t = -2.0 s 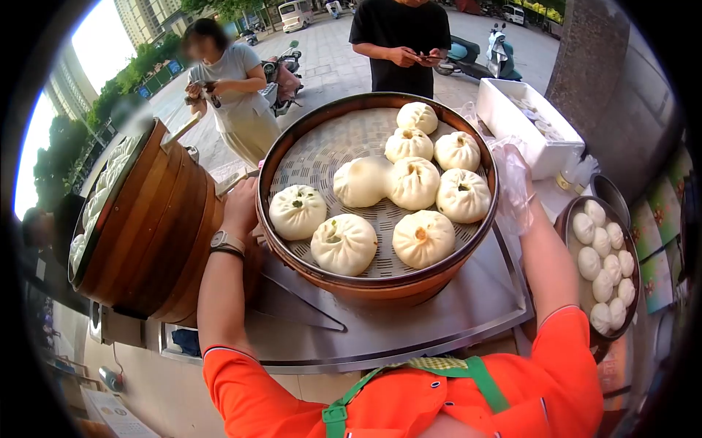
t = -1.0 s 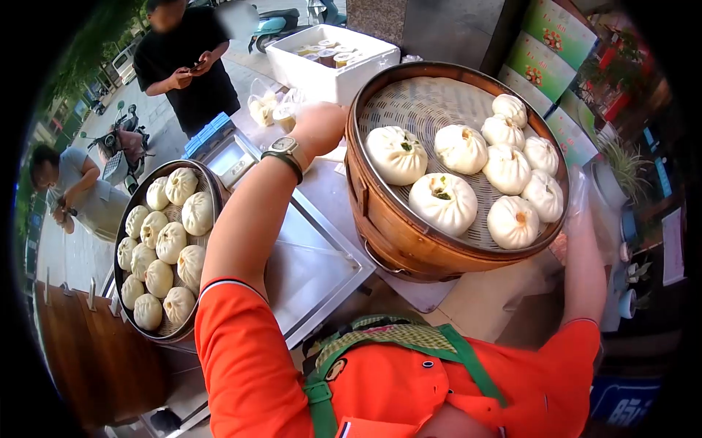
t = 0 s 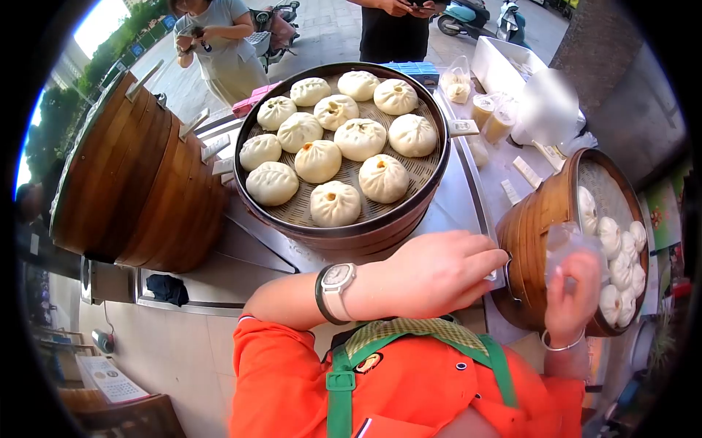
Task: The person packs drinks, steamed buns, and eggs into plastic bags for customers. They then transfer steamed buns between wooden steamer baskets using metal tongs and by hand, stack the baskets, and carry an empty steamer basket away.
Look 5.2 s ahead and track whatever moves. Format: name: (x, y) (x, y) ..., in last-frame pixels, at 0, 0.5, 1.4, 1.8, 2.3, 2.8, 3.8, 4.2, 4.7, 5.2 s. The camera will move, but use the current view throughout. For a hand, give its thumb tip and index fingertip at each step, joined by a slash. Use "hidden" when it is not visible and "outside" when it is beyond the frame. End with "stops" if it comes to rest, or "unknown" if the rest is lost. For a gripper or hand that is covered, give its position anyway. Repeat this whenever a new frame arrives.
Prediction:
dark-rimmed wooden steamer basket full of buns: (342, 151) (342, 151) (342, 151) (338, 151) (339, 161) (551, 165) (614, 232) (612, 229) (458, 154) (336, 174)
clear plastic bag: (573, 254) (371, 263) (353, 234) (476, 116) (484, 72) (592, 144) (678, 294) hidden (623, 157) (467, 125)
left hand: (483, 281)/(503, 249) (350, 249)/(361, 249) (260, 221)/(279, 205) (237, 170)/(239, 153) (243, 165)/(242, 153) (420, 73)/(422, 64) (558, 152)/(557, 149) (549, 146)/(549, 143) (334, 103)/(337, 93) (248, 181)/(249, 177)
right hand: (563, 274)/(570, 274) (399, 263)/(397, 248) (462, 173)/(453, 170) (468, 122)/(461, 119) (474, 100)/(468, 104) (650, 239)/(644, 231) (666, 282)/(663, 280) (662, 284)/(659, 281) (574, 173)/(567, 167) (450, 116)/(446, 116)

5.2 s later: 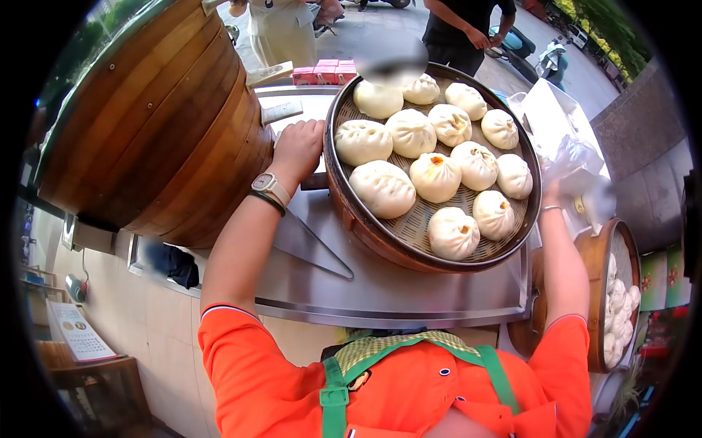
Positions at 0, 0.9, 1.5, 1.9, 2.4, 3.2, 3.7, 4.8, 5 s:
clear plastic bag: (562, 164) (510, 201) (444, 277) (436, 284) (431, 281) (454, 306) (489, 212) (425, 83) (430, 75)
round steamed bun with orange filling: (494, 214) (494, 214) (494, 214) (494, 214) (494, 214) (494, 214) (488, 219) (430, 80) (435, 73)
left hand: (313, 139)/(316, 134) (440, 248)/(461, 210) (419, 279)/(431, 252) (381, 313)/(382, 297) (381, 251)/(390, 235) (425, 364)/(417, 351) (490, 301)/(483, 290) (405, 108)/(408, 71) (413, 91)/(417, 60)
right hand: (551, 150)/(543, 147) (530, 226)/(537, 202) (456, 316)/(465, 288) (480, 274)/(484, 250) (481, 291)/(462, 275) (500, 299)/(506, 291) (480, 244)/(477, 205) (432, 105)/(436, 68) (435, 91)/(442, 59)

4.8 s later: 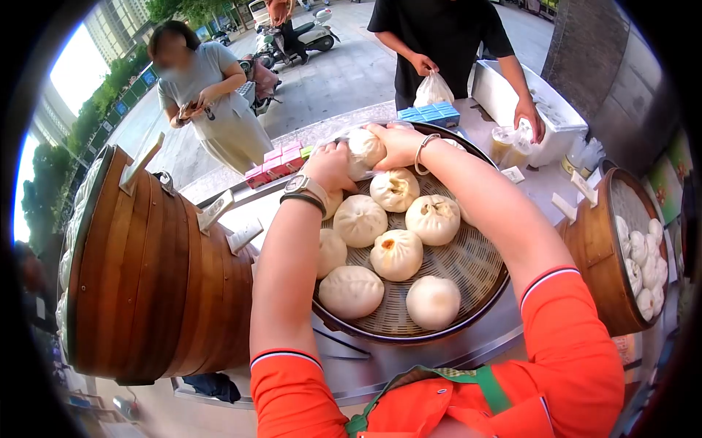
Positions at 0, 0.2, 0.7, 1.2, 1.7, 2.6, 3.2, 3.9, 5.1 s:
clear plastic bag: (362, 151) (362, 141) (353, 150) (346, 149) (342, 156) (270, 192) (263, 214) (263, 214) hidden
round steamed bun with orange filling: (365, 146) (366, 136) (372, 144) (361, 157) (359, 159) (275, 192) hidden hidden hidden
oval pleated steamed bun: (353, 166) (354, 152) (343, 156) (333, 161) (331, 166) (264, 199) hidden hidden hidden
clear plastic bag: hidden hidden hidden hidden hidden hidden hidden (336, 382) outside
left hand: (355, 185)/(342, 144) (354, 166)/(344, 130) (310, 153)/(312, 150) (291, 150)/(302, 142) (338, 113)/(336, 108) (258, 166)/(258, 169) outside/(223, 433) (345, 382)/(342, 378) outside
right hand: (378, 171)/(367, 128) (374, 156)/(367, 116) (389, 132)/(387, 121) (372, 81)/(364, 70) (321, 101)/(305, 82) (537, 246)/(526, 230) (522, 368)/(516, 377) (434, 431)/(429, 430) outside

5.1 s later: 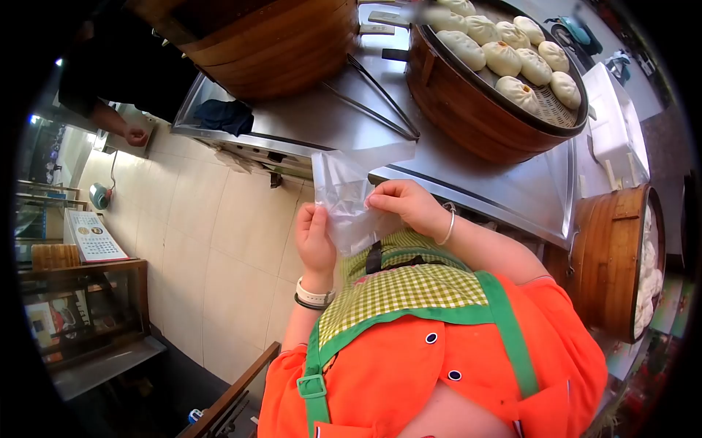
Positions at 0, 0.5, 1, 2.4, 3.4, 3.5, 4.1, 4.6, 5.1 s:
clear plastic bag: (351, 197) (458, 171) (535, 251) (668, 270) (520, 17) (516, 15) (593, 36) (548, 179) (388, 83)
round white steamed bun: hidden (659, 285) (659, 285) (665, 280) (527, 20) (522, 19) (584, 21) (556, 177) (380, 85)
white steamed bun: (528, 30) (528, 30) (528, 30) (528, 30) (528, 30) (518, 31) (570, 32) (542, 201) (373, 93)
left hand: (317, 210)/(322, 215) (451, 210)/(450, 207) (544, 215)/(541, 220) (673, 192)/(675, 187) (427, 6)/(435, 4) (427, 3)/(435, 1) (496, 16)/(503, 21) (528, 143)/(521, 141) (392, 29)/(394, 21)
right hand: (371, 199)/(368, 203) (454, 212)/(465, 214) (583, 283)/(577, 288) (663, 281)/(665, 271) (527, 39)/(534, 10) (523, 36)/(529, 8) (597, 31)/(578, 18) (579, 196)/(555, 167) (406, 86)/(401, 79)

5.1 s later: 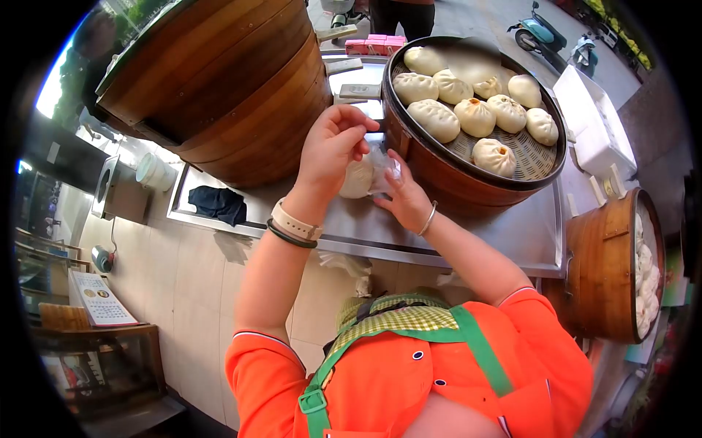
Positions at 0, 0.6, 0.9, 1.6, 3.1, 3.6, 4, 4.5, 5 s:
clear plastic bag: (367, 170) (321, 157) stops
round white steamed bun: (360, 173) (330, 155) stops
white steamed bun: (354, 182) (325, 163) stops
small clear plastic bag: hidden (213, 237) (228, 242) (285, 264) (620, 378) (628, 352) (636, 332) (644, 307) (639, 284)
metal ladle: hidden hidden hidden hidden hidden (647, 258) (646, 239) (651, 243) (654, 240)
left hand: (361, 130)/(362, 121) (233, 256)/(238, 254) (229, 244)/(234, 241) (281, 273)/(286, 280) (610, 391)/(608, 391) (624, 356)/(623, 354) (635, 330)/(632, 332) (644, 303)/(643, 304) (643, 278)/(642, 275)
right hand: (384, 176)/(379, 163) (388, 218)/(388, 201) (377, 250)/(374, 239) (325, 267)/(332, 267) (631, 343)/(631, 340) (647, 264)/(648, 255) (647, 242)/(645, 239) (648, 254)/(650, 250) (657, 237)/(654, 238)

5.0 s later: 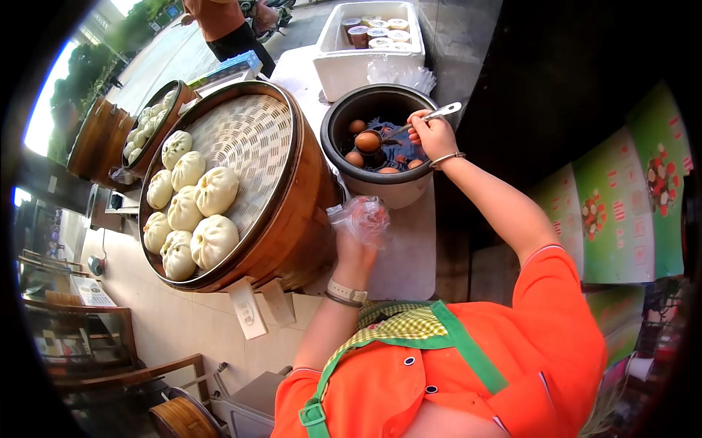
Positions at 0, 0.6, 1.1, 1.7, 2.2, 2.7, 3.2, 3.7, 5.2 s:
clear plastic bag: (121, 175) (121, 175) (121, 175) (121, 175) (121, 175) (121, 175) (121, 179) (124, 177) (87, 206)
round white steamed bun: (132, 172) (132, 172) (132, 172) (132, 172) (132, 172) (132, 172) (131, 179) (133, 176) (92, 207)
white steamed bun: (132, 176) (132, 176) (132, 176) (132, 176) (132, 176) (132, 176) (131, 181) (133, 178) (93, 212)
small clear plastic bag: (360, 219) (378, 288) (192, 358) (149, 334) (107, 234) (114, 171) (116, 179) (121, 180) (85, 213)
brown tea egg: (369, 140) (392, 288) (218, 346) (169, 333) (126, 232) (133, 168) hidden hidden (96, 222)
metal ladle: (411, 125) (400, 154) hidden hidden hidden hidden hidden hidden hidden
left hand: (357, 205)/(363, 201) (375, 279)/(382, 276) (189, 363)/(194, 351) (153, 334)/(157, 327) (111, 239)/(114, 237) (112, 172)/(114, 171) (116, 175)/(119, 166) (117, 186)/(119, 174) (82, 193)/(84, 193)
right hand: (413, 117)/(409, 122) (417, 172)/(405, 164) (291, 356)/(277, 346) (145, 328)/(136, 329) (100, 224)/(100, 227) (112, 164)/(114, 164) (114, 176)/(114, 166) (126, 170)/(127, 172) (114, 179)/(114, 177)

